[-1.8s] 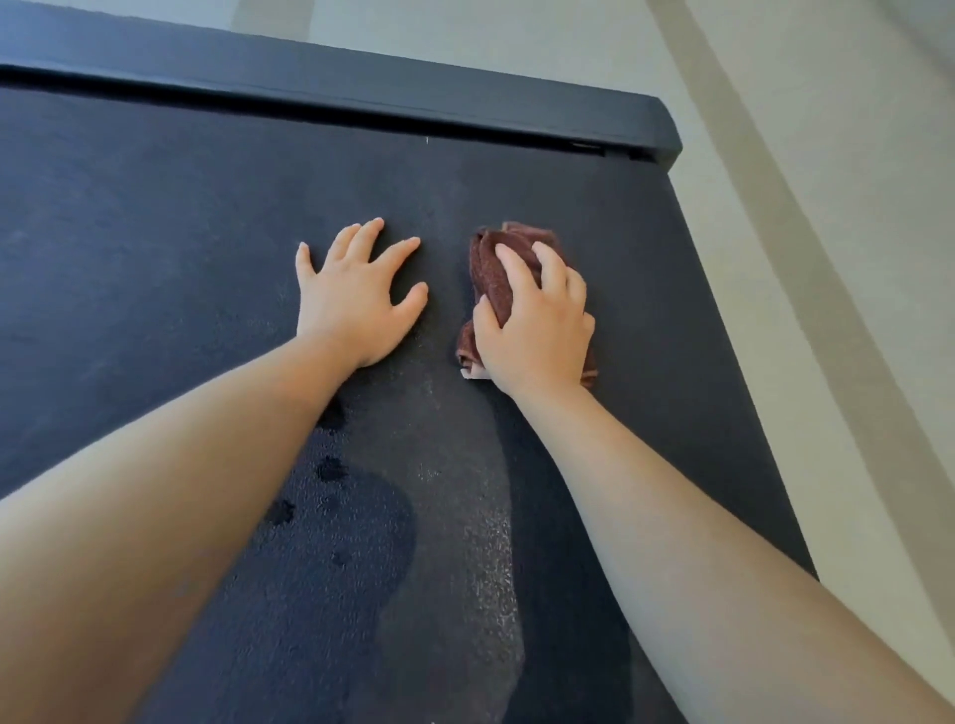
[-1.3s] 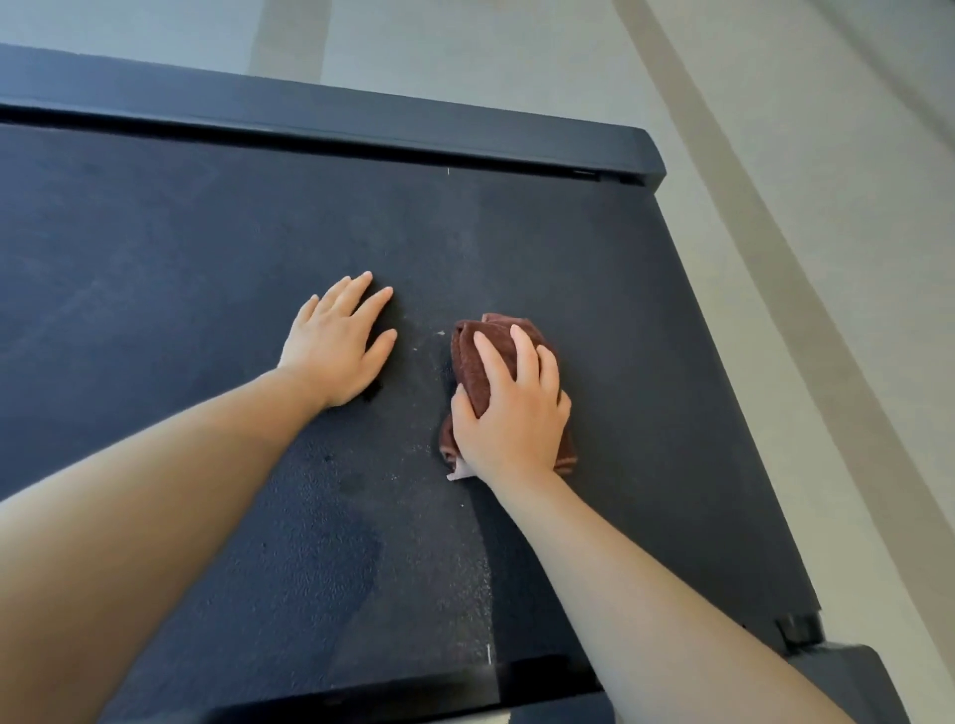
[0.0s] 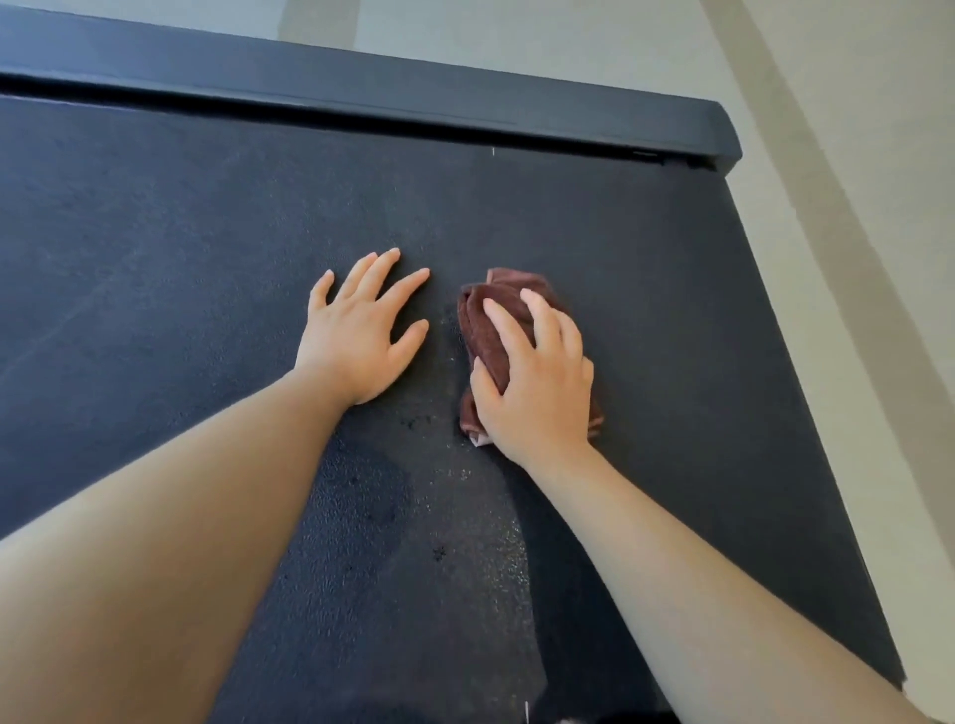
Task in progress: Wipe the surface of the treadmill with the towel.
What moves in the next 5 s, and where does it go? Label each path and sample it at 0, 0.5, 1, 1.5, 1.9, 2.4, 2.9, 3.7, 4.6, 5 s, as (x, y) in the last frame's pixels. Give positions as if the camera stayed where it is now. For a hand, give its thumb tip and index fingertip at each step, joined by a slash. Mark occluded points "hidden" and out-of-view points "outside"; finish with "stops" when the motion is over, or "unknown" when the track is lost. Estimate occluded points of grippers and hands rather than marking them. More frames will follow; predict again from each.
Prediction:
folded brown towel: (522, 355) (509, 343) (511, 342) (514, 589) (456, 517) (426, 618) (390, 637) (369, 515) (406, 213) (420, 178)
left hand: (423, 319)/(421, 268) (417, 323)/(412, 274) (422, 386)/(407, 324) (380, 435)/(387, 373) (321, 514)/(340, 439) (306, 512)/(323, 441) (262, 516)/(285, 443) (287, 424)/(298, 353) (292, 291)/(289, 237) (294, 295)/(293, 242)
right hand: (476, 354)/(490, 301) (465, 333)/(486, 276) (470, 338)/(487, 280) (465, 582)/(479, 507) (408, 506)/(423, 437) (367, 606)/(390, 526) (332, 624)/(356, 541) (329, 493)/(355, 425) (366, 198)/(391, 155) (382, 171)/(404, 129)

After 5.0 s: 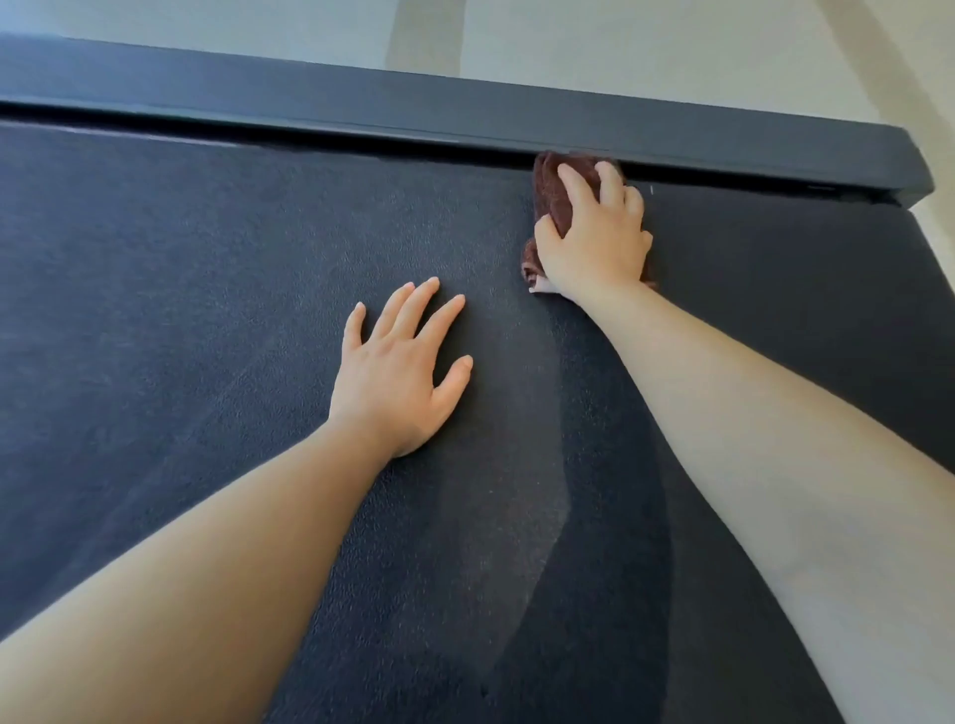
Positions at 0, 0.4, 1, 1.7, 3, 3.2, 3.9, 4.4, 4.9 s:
folded brown towel: (582, 221) (528, 406) (496, 202) (472, 376) outside outside (406, 335) (410, 217) (318, 398)
left hand: (465, 355)/(457, 293) (424, 334)/(426, 284) (380, 308)/(387, 256) (367, 323)/(367, 273) (266, 649)/(298, 545) (228, 585)/(244, 504) (253, 333)/(232, 280) (242, 334)/(238, 285) (221, 362)/(238, 308)
right hand: (545, 215)/(567, 168) (472, 405)/(486, 338) (458, 187)/(480, 143) (417, 372)/(431, 308) outside/(370, 718) outside/(325, 657) (351, 319)/(374, 261) (364, 208)/(382, 159) (257, 384)/(288, 319)

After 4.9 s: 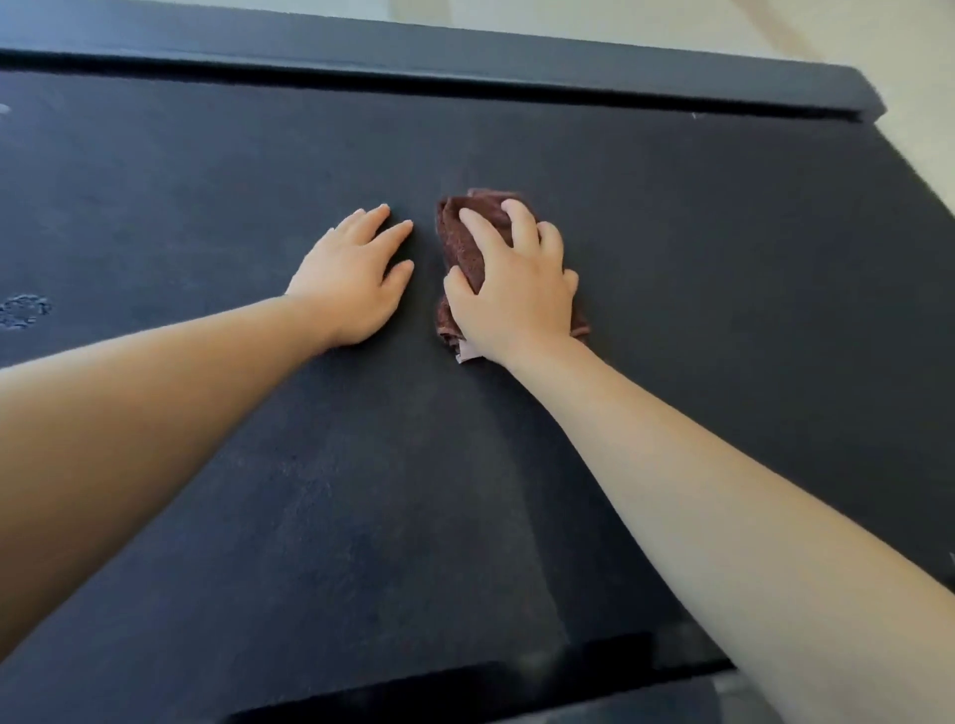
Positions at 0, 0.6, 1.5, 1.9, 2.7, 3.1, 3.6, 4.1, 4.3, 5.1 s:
folded brown towel: (501, 273) (449, 257) (446, 165) (445, 378) (400, 487) (353, 495) (349, 368) (379, 183) (385, 135) (323, 204)
left hand: (403, 257)/(401, 215) (341, 204)/(334, 167) (358, 194)/(350, 158) (357, 310)/(355, 251) (216, 448)/(235, 373) (214, 448)/(232, 372) (219, 354)/(217, 282) (288, 209)/(287, 162) (287, 209)/(285, 161) (204, 191)/(211, 149)
right hand: (454, 263)/(467, 208) (404, 236)/(427, 187) (406, 155)/(421, 113) (398, 370)/(409, 304) (333, 481)/(355, 399) (287, 484)/(306, 399) (297, 353)/(308, 287) (333, 165)/(348, 122) (343, 118)/(360, 81) (272, 191)/(290, 139)

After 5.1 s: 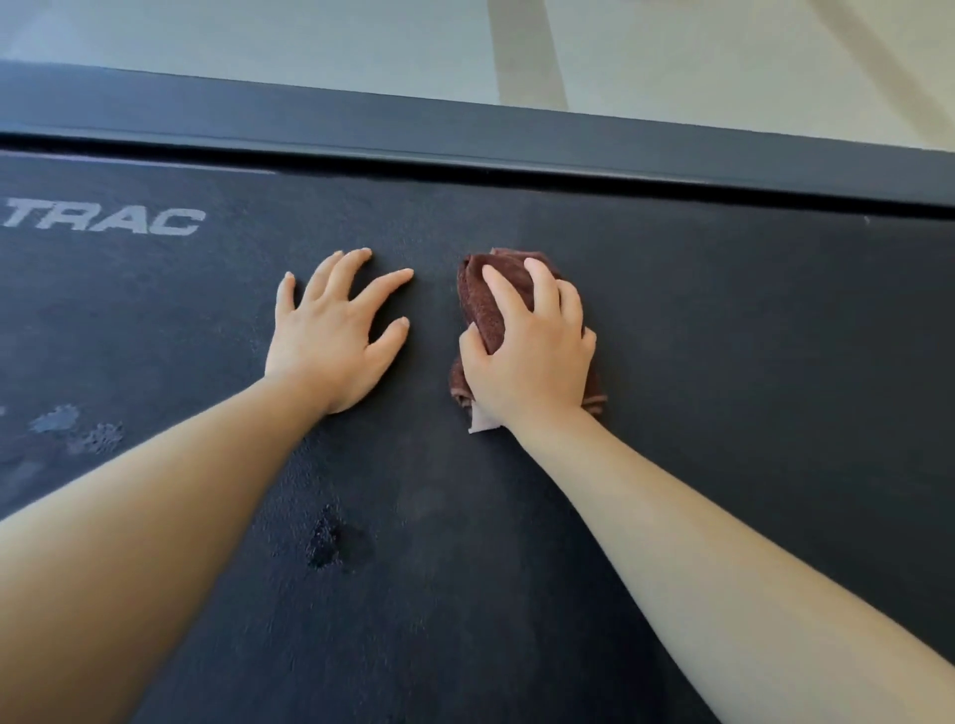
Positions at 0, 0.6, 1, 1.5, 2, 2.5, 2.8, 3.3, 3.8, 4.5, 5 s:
folded brown towel: (519, 336) (497, 254) (504, 392) (468, 685) (393, 553) (360, 583) (346, 481) (355, 429) (413, 288) (392, 354) (332, 316)
left hand: (402, 317)/(405, 268) (405, 318)/(386, 257) (399, 323)/(386, 273) (261, 609)/(285, 511) outside/(226, 592) (161, 581)/(177, 469) (160, 581)/(175, 468) (228, 468)/(226, 380) (297, 321)/(301, 259) (278, 330)/(275, 274) (206, 334)/(219, 281)
right hand: (472, 323)/(491, 266) (456, 250)/(471, 201) (453, 388)/(467, 323) (406, 713)/(397, 606) (319, 580)/(313, 489) (299, 576)/(313, 486) (280, 475)/(300, 395) (290, 427)/(310, 352) (364, 268)/(394, 216) (334, 352)/(349, 288) (270, 302)/(287, 245)

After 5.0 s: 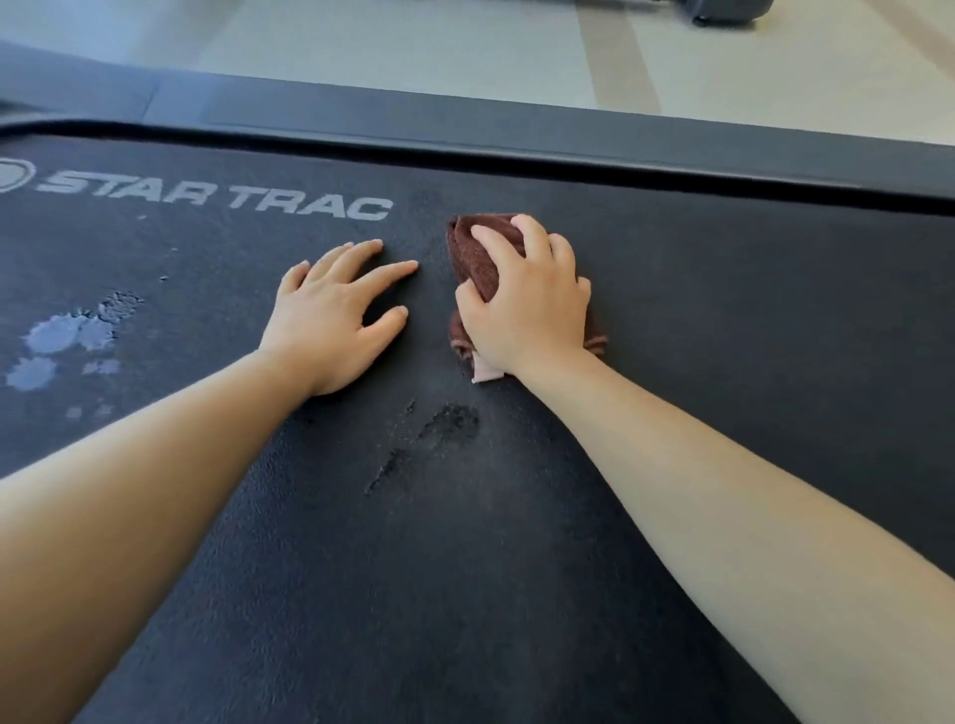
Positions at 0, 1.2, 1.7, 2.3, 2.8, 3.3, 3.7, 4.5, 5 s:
folded brown towel: (516, 294) (474, 589) (471, 504) (371, 491) (375, 394) (418, 238) (405, 244) (361, 203) (306, 309)
left hand: (405, 305)/(415, 259) (387, 333)/(394, 284) (274, 579)/(287, 475) (243, 475)/(259, 384) (255, 298)/(274, 246) (305, 263)/(317, 220) (306, 266)/(315, 222) (211, 279)/(238, 238) (219, 279)/(237, 238)
right hand: (467, 277)/(480, 227) (414, 593)/(428, 492) (398, 520)/(410, 429) (308, 482)/(334, 400) (319, 370)/(354, 306) (373, 220)/(412, 176) (353, 233)/(384, 185) (310, 191)/(342, 149) (248, 303)/(274, 245)

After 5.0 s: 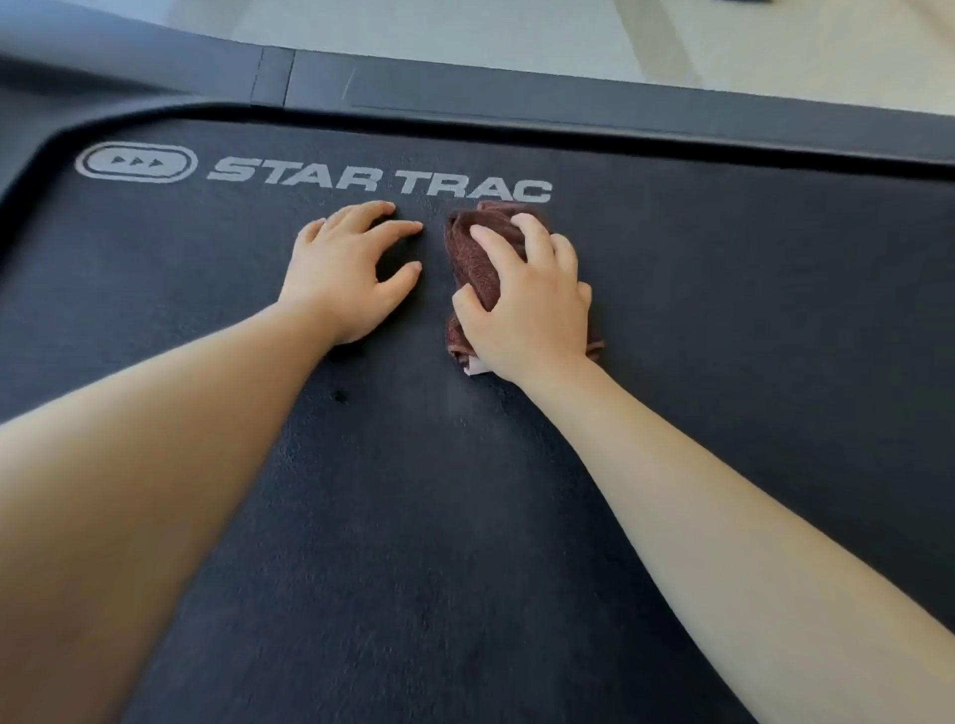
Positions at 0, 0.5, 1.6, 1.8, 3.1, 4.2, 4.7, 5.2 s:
folded brown towel: (513, 287) (524, 481) (391, 407) (380, 404) (348, 293) (233, 171) (155, 175) (211, 242)
left hand: (414, 261)/(418, 220) (364, 441)/(373, 378) (226, 392)/(236, 309) (260, 353)/(267, 283) (236, 286)/(252, 225) (99, 216)/(111, 169) (1, 292)/(31, 242) (28, 297)/(47, 249)
right hand: (464, 282)/(477, 226) (459, 487)/(461, 402) (326, 393)/(352, 321) (318, 384)/(345, 314) (289, 289)/(304, 228) (176, 165)/(192, 117) (88, 162)/(103, 114) (156, 241)/(162, 184)

